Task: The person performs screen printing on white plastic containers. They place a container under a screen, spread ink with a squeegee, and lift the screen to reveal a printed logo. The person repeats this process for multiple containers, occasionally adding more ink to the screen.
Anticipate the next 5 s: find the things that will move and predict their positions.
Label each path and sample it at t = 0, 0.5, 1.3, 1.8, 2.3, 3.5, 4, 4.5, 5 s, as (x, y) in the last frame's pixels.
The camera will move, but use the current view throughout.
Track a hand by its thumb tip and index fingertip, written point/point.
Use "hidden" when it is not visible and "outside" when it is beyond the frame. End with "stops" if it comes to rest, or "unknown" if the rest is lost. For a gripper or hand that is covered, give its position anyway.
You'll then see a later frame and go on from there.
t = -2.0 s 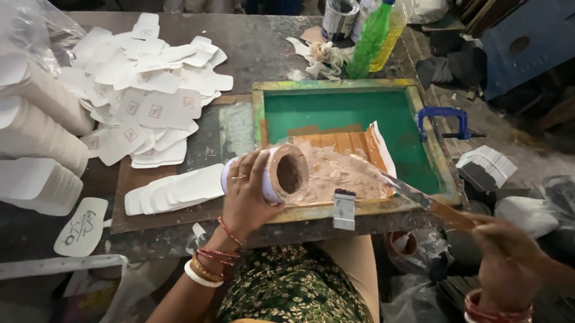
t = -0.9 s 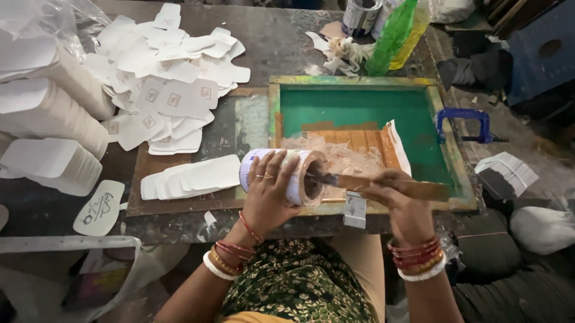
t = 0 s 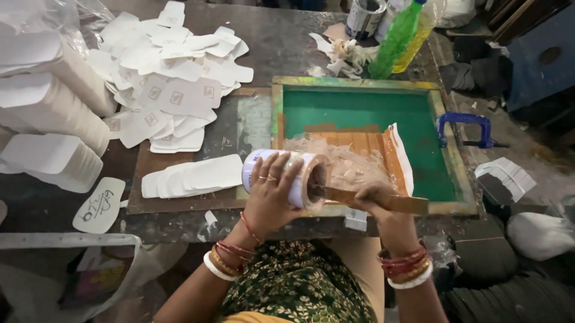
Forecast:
lavender ink can: (287, 178) (285, 175) (282, 171) (289, 168) (287, 165) stops
long wooden-handled spatula: (364, 198) (377, 192) (401, 205) (401, 209) (450, 218) (420, 231) (418, 237) (423, 232) (437, 242)
left hand: (304, 206)/(298, 158) (302, 206)/(297, 159) (298, 202)/(284, 151) (300, 201)/(284, 148) (295, 189)/(273, 142) (296, 195)/(276, 145) stops
right hand: (366, 201)/(367, 195) (379, 200)/(374, 197) (441, 215)/(447, 211) (441, 223)/(450, 217) (496, 240)/(499, 242) (423, 257)/(418, 249) (425, 259)/(419, 250) (434, 256)/(430, 249) (438, 258)/(432, 250)

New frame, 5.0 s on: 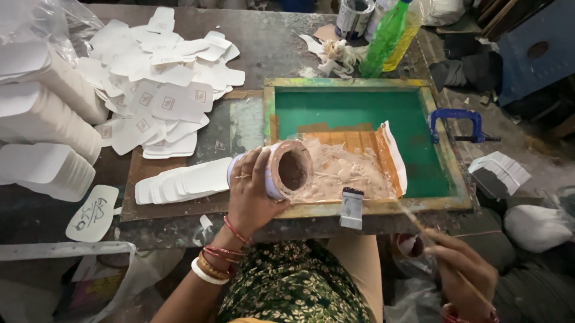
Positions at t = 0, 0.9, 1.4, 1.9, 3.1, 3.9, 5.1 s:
lavender ink can: (272, 170) (271, 167) (262, 117) (311, 12) (309, 29) stops
long wooden-handled spatula: (431, 240) outside stops
green plastic bottle: (384, 39) (384, 39) (384, 39) (384, 39) (334, 75) (335, 77) (385, 30)
left hand: (287, 199)/(265, 151) (284, 194)/(259, 146) (276, 127)/(248, 89) (326, 19)/outside (342, 109)/(361, 105) (345, 121)/(366, 114) (389, 45)/(374, 16)
right hand: (430, 257)/(425, 249) (366, 164)/(372, 128) (419, 169)/(442, 160) (423, 192)/(426, 190) (427, 174)/(427, 170) stops

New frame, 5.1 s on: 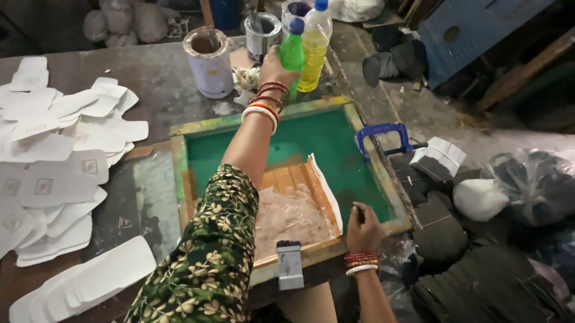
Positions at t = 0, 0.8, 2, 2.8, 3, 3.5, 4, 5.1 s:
green plastic bottle: (290, 58) (281, 67) stops
small grey squeegee: (289, 265) (291, 258) (277, 189) (285, 192) (325, 214) (271, 186) (307, 204) (269, 206)
left hand: (299, 72)/(277, 45) (159, 315)/(152, 302) (227, 295)/(206, 277) (225, 295)/(204, 277) stops
right hand: (357, 208)/(357, 203) (297, 283)/(294, 264) (269, 195)/(274, 190) (276, 203)/(276, 196) (313, 228)/(312, 219) (261, 194)/(266, 188) (292, 209)/(304, 201) (254, 214)/(255, 212)

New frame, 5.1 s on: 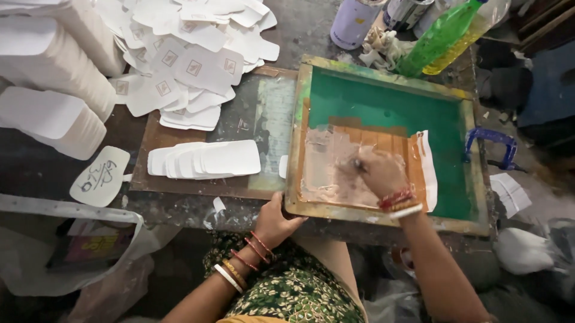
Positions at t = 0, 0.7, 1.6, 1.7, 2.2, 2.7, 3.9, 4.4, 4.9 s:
small grey squeegee: (358, 165) (387, 192) (366, 150) (382, 170) (372, 167) (366, 200) (374, 160) (391, 182) (360, 198)
right hand: (355, 164)/(355, 163) (394, 196)/(386, 196) (371, 156)/(369, 152) (389, 172)/(387, 169) (363, 163)/(380, 155) (371, 199)/(366, 191) (386, 165)/(374, 162) (383, 192)/(389, 188) (370, 208)/(362, 196)

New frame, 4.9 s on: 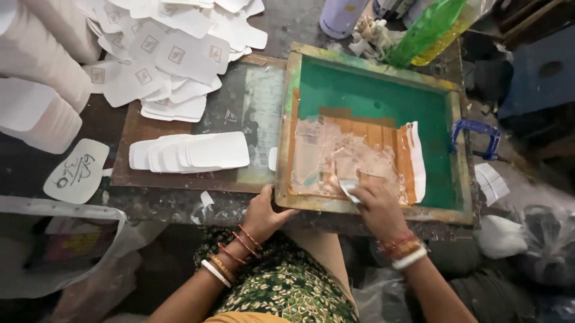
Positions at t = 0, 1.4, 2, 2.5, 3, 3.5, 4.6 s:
small grey squeegee: (351, 189) (391, 179) (355, 154) (348, 140) (368, 181) (317, 128) (318, 179)
right hand: (361, 198)/(353, 187) (399, 180)/(387, 177) (351, 153)/(350, 147) (347, 146)/(344, 141) (376, 187)/(364, 186) (314, 134)/(314, 127) (322, 177)/(320, 169)

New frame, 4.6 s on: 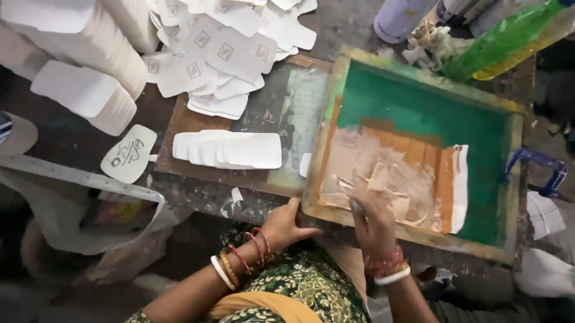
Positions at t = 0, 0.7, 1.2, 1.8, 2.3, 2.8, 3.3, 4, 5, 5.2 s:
small grey squeegee: (354, 202) (333, 204) (459, 235) hidden hidden hidden hidden (410, 193) (344, 200) (407, 204)
wooden printing screen with green mesh: (418, 154) (415, 159) (468, 122) hidden hidden hidden (509, 135) (413, 165) (415, 159) (435, 139)
flat white plastic piece: (305, 165) (305, 165) (335, 171) (235, 12) hidden hidden hidden hidden hidden hidden
flat white plastic piece: (254, 150) (254, 150) (254, 150) (254, 150) (275, 165) (328, 163) (327, 178) (311, 171) stops
left hand: (319, 230)/(309, 203) (311, 223)/(294, 212) (323, 184)/(325, 170) (274, 126)/(264, 113) (289, 176)/(288, 172) (335, 191)/(342, 184) (335, 206)/(340, 202) (316, 213)/(296, 204) (318, 219)/(303, 208) (326, 197)/(325, 177)
right hand: (359, 200)/(358, 191) (336, 218)/(328, 205) (454, 231)/(459, 232) unknown

